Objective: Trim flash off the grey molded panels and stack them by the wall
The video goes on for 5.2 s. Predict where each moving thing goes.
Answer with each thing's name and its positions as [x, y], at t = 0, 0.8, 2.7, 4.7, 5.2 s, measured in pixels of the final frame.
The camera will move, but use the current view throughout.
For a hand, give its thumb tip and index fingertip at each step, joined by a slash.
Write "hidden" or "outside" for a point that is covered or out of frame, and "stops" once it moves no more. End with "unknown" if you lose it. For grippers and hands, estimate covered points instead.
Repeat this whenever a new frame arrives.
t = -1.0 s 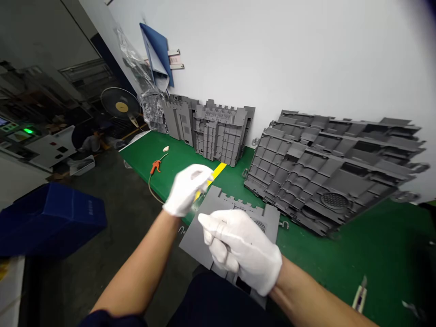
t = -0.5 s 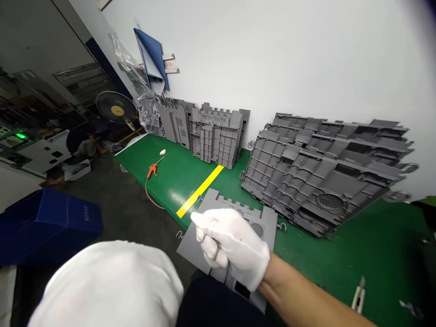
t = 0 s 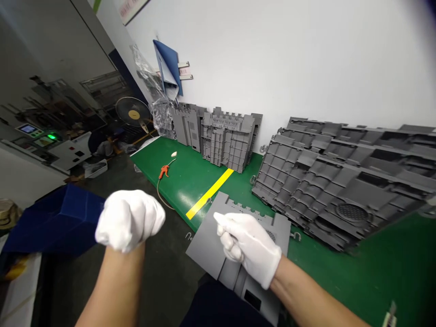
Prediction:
grey molded panel: [228, 254] [228, 254] [235, 236] hidden hidden
red and black cutting pliers: hidden hidden [341, 315] [289, 322] [290, 323]
left hand: [86, 227]/[119, 229] [131, 221]/[133, 218] [223, 228]/[224, 233] unknown
right hand: [213, 216]/[220, 234] [236, 228]/[242, 245] [320, 324]/outside outside outside

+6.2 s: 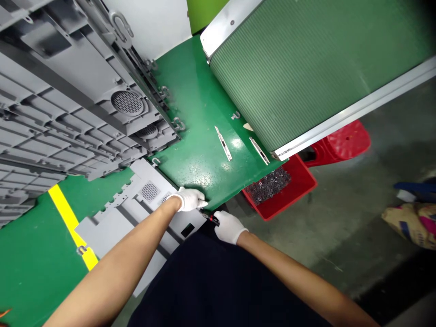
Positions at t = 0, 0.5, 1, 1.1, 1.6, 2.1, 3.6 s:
grey molded panel: [140, 227] [141, 226] [137, 227] [135, 227] [119, 226] stops
red and black cutting pliers: [211, 218] [209, 217] [210, 217] [209, 215] [218, 208] [222, 208] [195, 193]
left hand: [208, 204]/[199, 208] [208, 204]/[199, 207] [207, 204]/[198, 208] [207, 205]/[198, 208] [207, 191]/[201, 197] [242, 178]/[239, 172] [143, 184]/[133, 176]
right hand: [218, 226]/[216, 223] [211, 220]/[215, 222] [214, 221]/[215, 220] [213, 221]/[214, 220] [220, 213]/[223, 215] [219, 214]/[220, 217] [192, 197]/[198, 205]

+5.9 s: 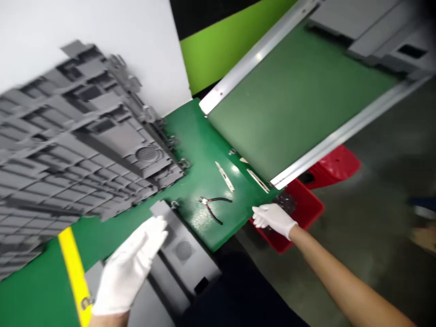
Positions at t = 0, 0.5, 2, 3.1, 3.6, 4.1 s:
red and black cutting pliers: [213, 205] [209, 208] [181, 220] [179, 217] stops
left hand: [140, 239]/[150, 222] [153, 232]/[152, 232] [179, 203]/[175, 208] stops
right hand: [253, 207]/[250, 216] [213, 227]/[219, 202] [179, 222]/[182, 221] [176, 218]/[184, 225] stops

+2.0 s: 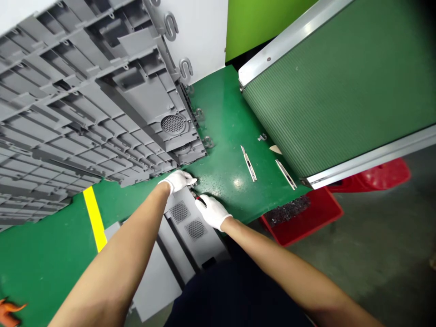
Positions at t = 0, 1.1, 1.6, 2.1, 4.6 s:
red and black cutting pliers: [200, 199] [197, 196] [197, 192] [197, 194] [241, 210]
right hand: [197, 200]/[199, 200] [194, 196]/[200, 204] [194, 196]/[203, 200] [193, 194]/[201, 202] [241, 208]/[245, 221]

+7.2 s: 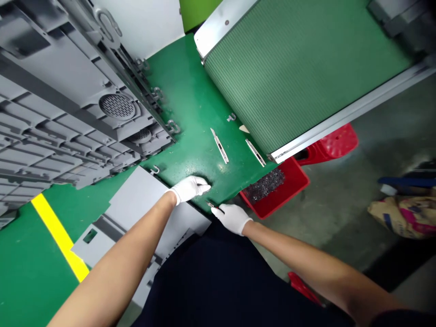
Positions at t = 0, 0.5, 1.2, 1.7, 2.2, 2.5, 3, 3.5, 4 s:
grey molded panel: [140, 233] [142, 234] [143, 237] [139, 234] [136, 237] [137, 239] [138, 240] stops
red and black cutting pliers: [216, 208] [214, 205] [181, 192] [171, 188] [171, 189] [171, 189] [173, 185] [170, 186] [176, 187]
left hand: [215, 189]/[208, 194] [154, 166]/[149, 165] [173, 172]/[165, 179] [165, 171]/[160, 179] [164, 175]/[163, 178] [164, 176]/[164, 178] [168, 176]/[166, 176] [166, 175]/[166, 176] [165, 175]/[164, 178]
right hand: [213, 209]/[220, 215] [213, 205]/[218, 214] [177, 193]/[186, 200] [166, 189]/[176, 197] [166, 192]/[177, 198] [166, 191]/[177, 196] [167, 189]/[181, 190] [165, 188]/[176, 193] [170, 190]/[184, 195]

